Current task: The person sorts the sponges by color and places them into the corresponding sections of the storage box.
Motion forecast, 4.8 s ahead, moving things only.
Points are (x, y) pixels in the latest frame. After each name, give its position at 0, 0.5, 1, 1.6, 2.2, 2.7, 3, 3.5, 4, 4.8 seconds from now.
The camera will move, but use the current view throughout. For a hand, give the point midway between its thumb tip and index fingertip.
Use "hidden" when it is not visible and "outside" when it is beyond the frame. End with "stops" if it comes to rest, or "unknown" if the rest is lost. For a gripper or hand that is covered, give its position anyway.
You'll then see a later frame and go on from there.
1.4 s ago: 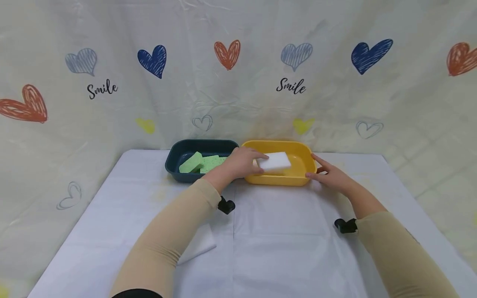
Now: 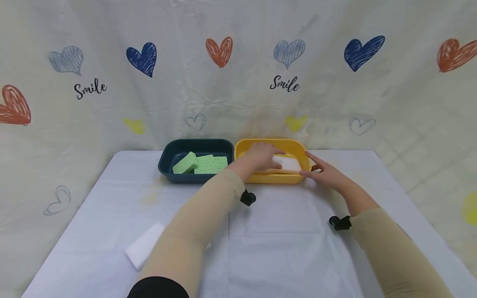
white rectangular sponge: (147, 245) (147, 245) (147, 245) (147, 245) (147, 245) (149, 245) (152, 234) (166, 219) stops
left hand: (290, 161) (276, 159) (247, 165) (194, 193) (170, 229) (170, 238) (169, 228) (179, 216) (171, 220) (164, 222)

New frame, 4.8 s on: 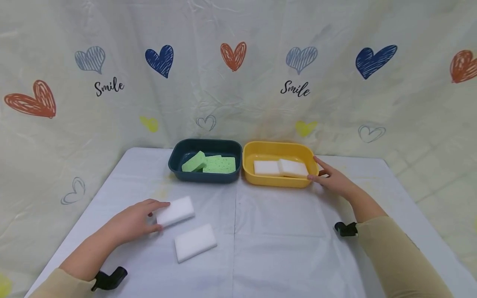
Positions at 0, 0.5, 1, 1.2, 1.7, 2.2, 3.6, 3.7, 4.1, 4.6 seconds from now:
white rectangular sponge: (174, 212) (188, 199) (218, 180) (233, 173) (257, 163) (265, 164) stops
left hand: (172, 218) (184, 205) (215, 185) (230, 178) (257, 165) (266, 167) (258, 167) (254, 171) (235, 187) (211, 216)

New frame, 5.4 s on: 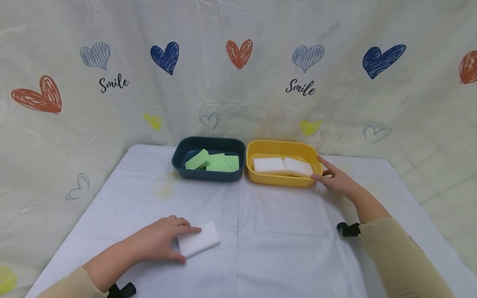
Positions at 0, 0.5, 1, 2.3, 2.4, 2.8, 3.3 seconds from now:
white rectangular sponge: (199, 239) (198, 236) (211, 216) (267, 159) (269, 158) stops
left hand: (200, 248) (198, 241) (209, 223) (269, 163) (271, 163) (273, 165) (272, 161)

